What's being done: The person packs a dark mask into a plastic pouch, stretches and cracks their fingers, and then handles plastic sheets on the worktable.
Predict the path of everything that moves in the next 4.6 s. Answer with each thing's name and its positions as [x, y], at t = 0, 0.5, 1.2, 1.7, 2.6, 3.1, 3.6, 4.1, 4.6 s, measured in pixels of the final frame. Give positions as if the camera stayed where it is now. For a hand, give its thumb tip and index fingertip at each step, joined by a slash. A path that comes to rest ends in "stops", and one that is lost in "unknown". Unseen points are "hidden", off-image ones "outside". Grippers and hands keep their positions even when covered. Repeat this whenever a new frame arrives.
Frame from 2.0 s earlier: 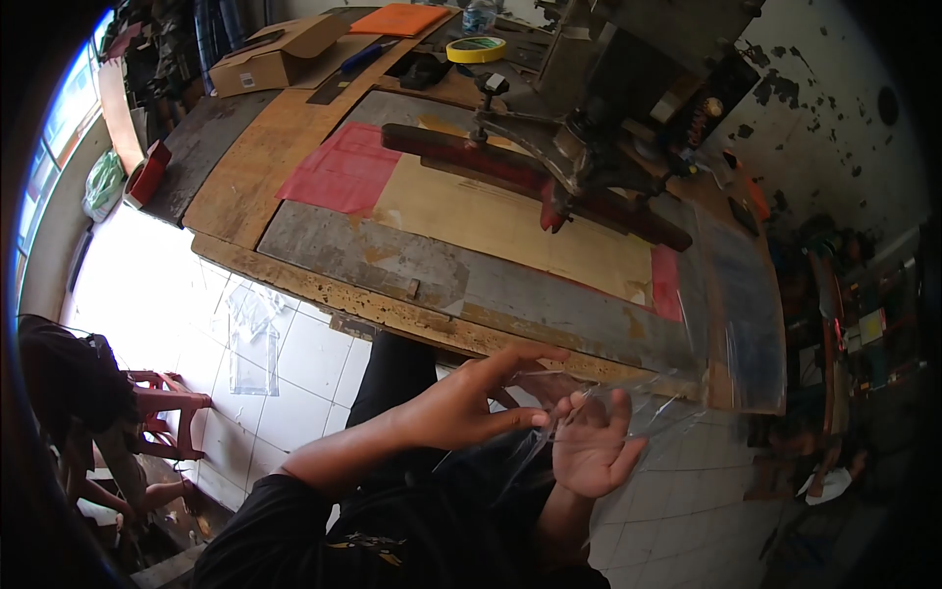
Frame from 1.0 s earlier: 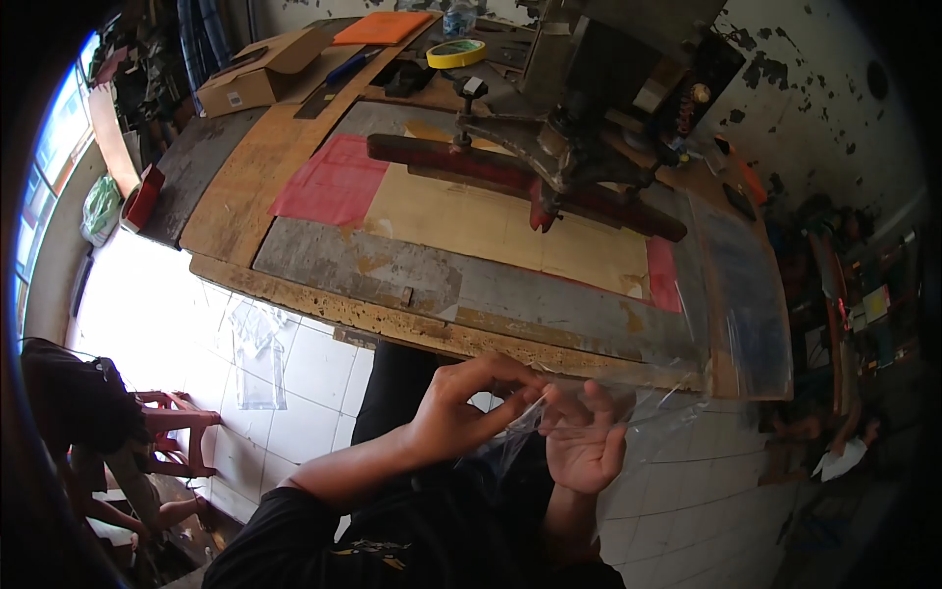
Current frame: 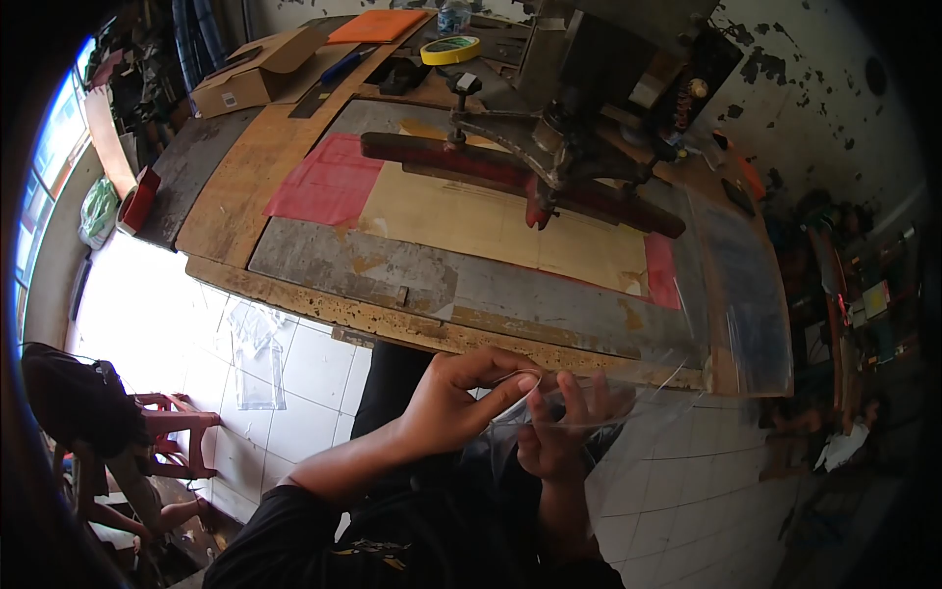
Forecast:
clear plastic pouch: [596, 424] [599, 415] [521, 369] [538, 387] [545, 392] [552, 382] [533, 372] [534, 352] [543, 335]
left hand: [529, 386]/[532, 371] [528, 383]/[533, 347] [434, 275]/[443, 265] [455, 300]/[467, 301] [476, 345]/[474, 334] [464, 309]/[467, 318] [485, 247]/[475, 226] unknown
right hand: [517, 427]/[518, 390] [514, 394]/[528, 348] [502, 470]/[507, 438] [643, 411]/[685, 344] [637, 356]/[643, 341] [647, 349]/[654, 343] [627, 295]/[630, 292] [619, 316]/[622, 305] [582, 347]/[609, 302]

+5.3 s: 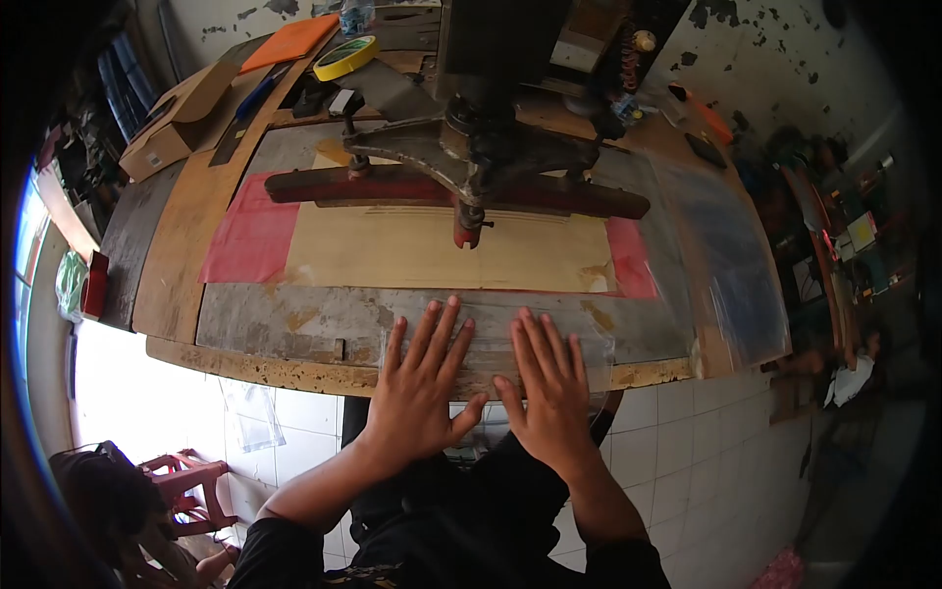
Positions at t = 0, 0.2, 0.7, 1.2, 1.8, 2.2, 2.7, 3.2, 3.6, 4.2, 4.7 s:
clear plastic pouch: [496, 371] [502, 370] [507, 374] [519, 394] [506, 389] [513, 356] [532, 405] [516, 422] [504, 419] [501, 382] [504, 374]
left hand: [484, 395]/[466, 322] [487, 391]/[467, 320] [484, 388]/[468, 317] [463, 381]/[441, 317] [406, 325]/[401, 280] [436, 404]/[407, 311] [433, 396]/[440, 363] [447, 444]/[442, 416] [420, 377]/[414, 351] [506, 409]/[499, 345] [481, 389]/[464, 327]
right hand: [505, 377]/[522, 324] [555, 363]/[580, 314] [584, 365]/[616, 339] [615, 367]/[618, 345] [628, 328]/[633, 305] [655, 328]/[665, 312] [669, 380]/[694, 367] [534, 361]/[544, 308] [585, 354]/[602, 313] [575, 382]/[604, 342] [543, 370]/[565, 317]

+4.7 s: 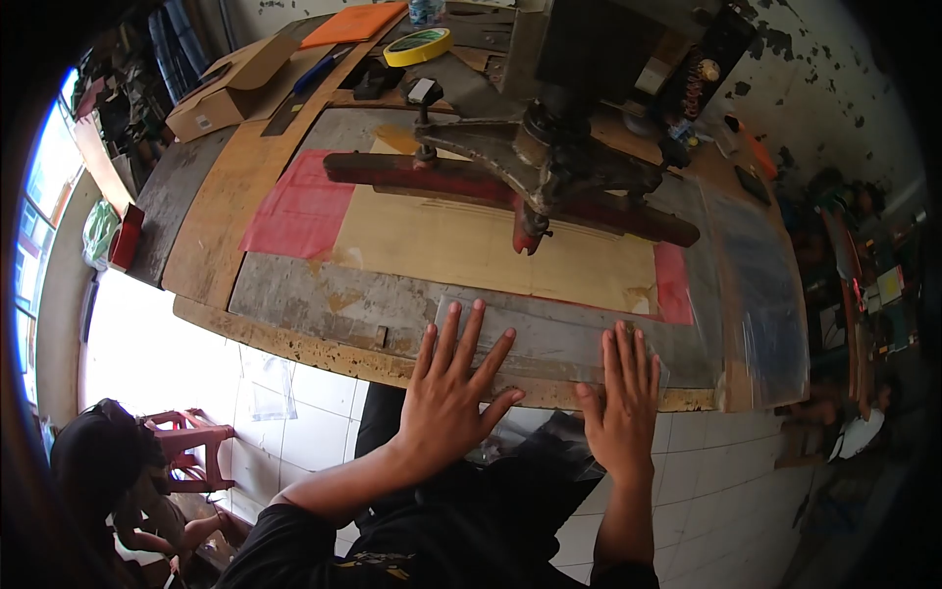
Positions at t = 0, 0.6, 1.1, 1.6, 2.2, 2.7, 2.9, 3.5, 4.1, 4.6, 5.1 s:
clear plastic pouch: [542, 383] [544, 386] [538, 386] [532, 391] [544, 389] [560, 418] [520, 393] [569, 399] [544, 406] [538, 391] [541, 383]
left hand: [517, 395]/[511, 332] [506, 391]/[508, 332] [494, 389]/[497, 331] [495, 393]/[494, 335] [489, 385]/[471, 326] [520, 434]/[495, 354] [598, 546]/[668, 515] [470, 405]/[456, 386] [503, 377]/[502, 310] [454, 333]/[452, 296] [471, 368]/[487, 328]
right hand: [580, 383]/[608, 334] [521, 402]/[533, 347] [634, 399]/[625, 368] [631, 406]/[656, 371] [654, 417]/[681, 402] [663, 481]/[666, 472] [661, 529]/[668, 522] [647, 429]/[693, 373] [623, 404]/[627, 394] [638, 362]/[645, 354] [645, 359]/[655, 351]

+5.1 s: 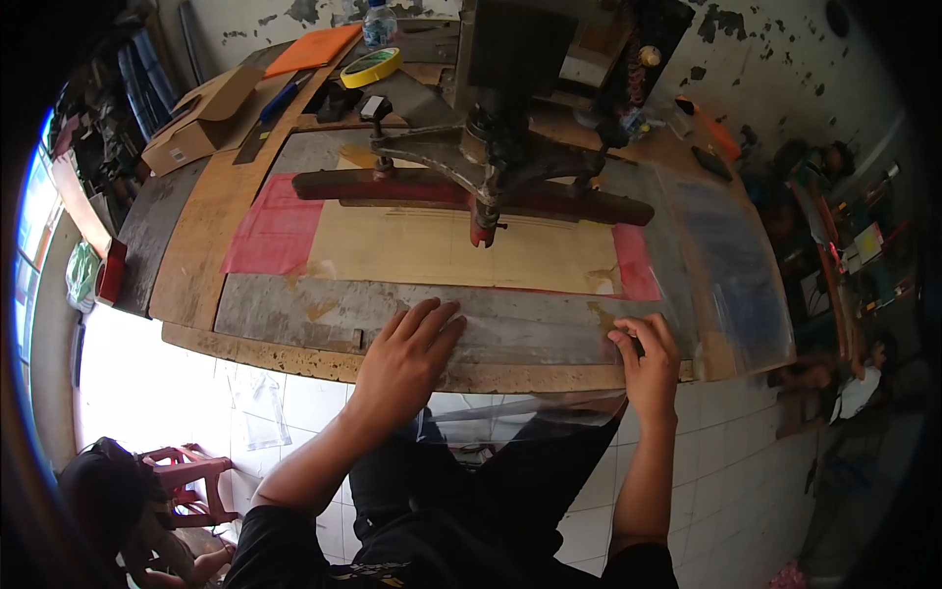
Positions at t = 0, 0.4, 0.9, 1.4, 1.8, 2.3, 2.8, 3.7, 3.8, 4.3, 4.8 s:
clear plastic pouch: [518, 373] [526, 376] [519, 379] [512, 383] [510, 372] [506, 346] [397, 402] [260, 424] [326, 383] stops
left hand: [443, 359]/[455, 320] [476, 388]/[474, 325] [476, 389]/[478, 328] [474, 386]/[477, 326] [460, 380]/[456, 323] [430, 356]/[417, 306] [273, 486]/[263, 469] [228, 432]/[227, 426] [230, 420]/[227, 414] [312, 434]/[303, 435] [291, 410]/[288, 417]
right hand: [614, 335]/[623, 326] [612, 333]/[621, 325] [492, 385]/[517, 325] [566, 379]/[594, 328] [567, 376]/[600, 329] [570, 374]/[600, 329] [590, 414]/[606, 357] [577, 404]/[590, 365] [575, 401]/[590, 363] [581, 397]/[590, 362] [658, 276]/[663, 239]

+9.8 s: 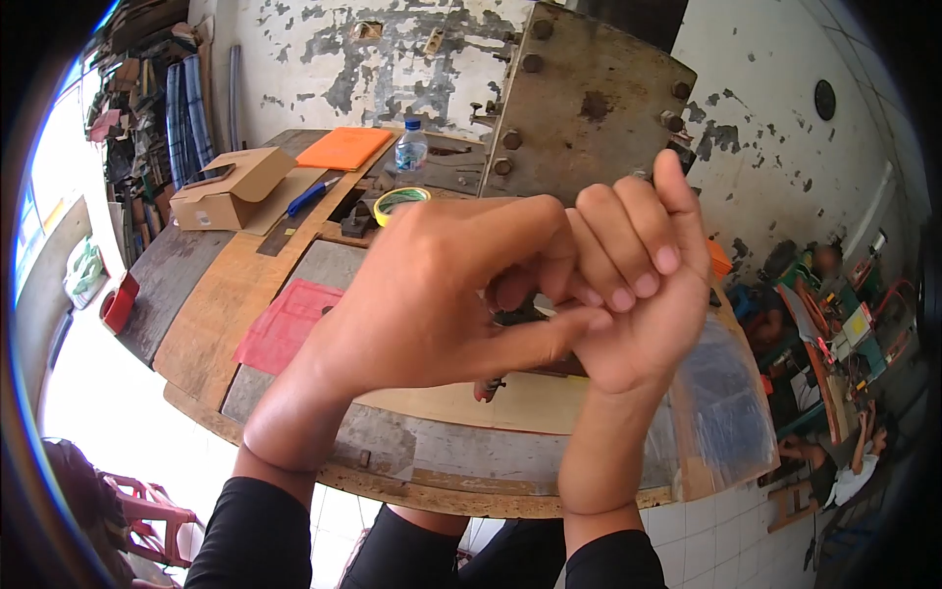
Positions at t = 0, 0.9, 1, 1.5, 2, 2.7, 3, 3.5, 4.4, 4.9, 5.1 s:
left hand: [584, 326]/[527, 294] [421, 117]/[470, 209] [414, 121]/[476, 208] [401, 121]/[486, 195] [396, 118]/[499, 201] [398, 119]/[502, 215] [456, 142]/[516, 228] [581, 315]/[577, 278] [545, 294]/[559, 282] [539, 307]/[544, 295] [540, 302]/[548, 291]
right hand: [678, 154]/[675, 268] [532, 317]/[570, 284] [530, 319]/[572, 289] [520, 333]/[559, 299] [522, 340]/[555, 305] [520, 346]/[555, 317] [528, 338]/[555, 308] [615, 327]/[595, 299] [596, 312]/[592, 293] [579, 318]/[582, 314] [582, 323]/[579, 314]

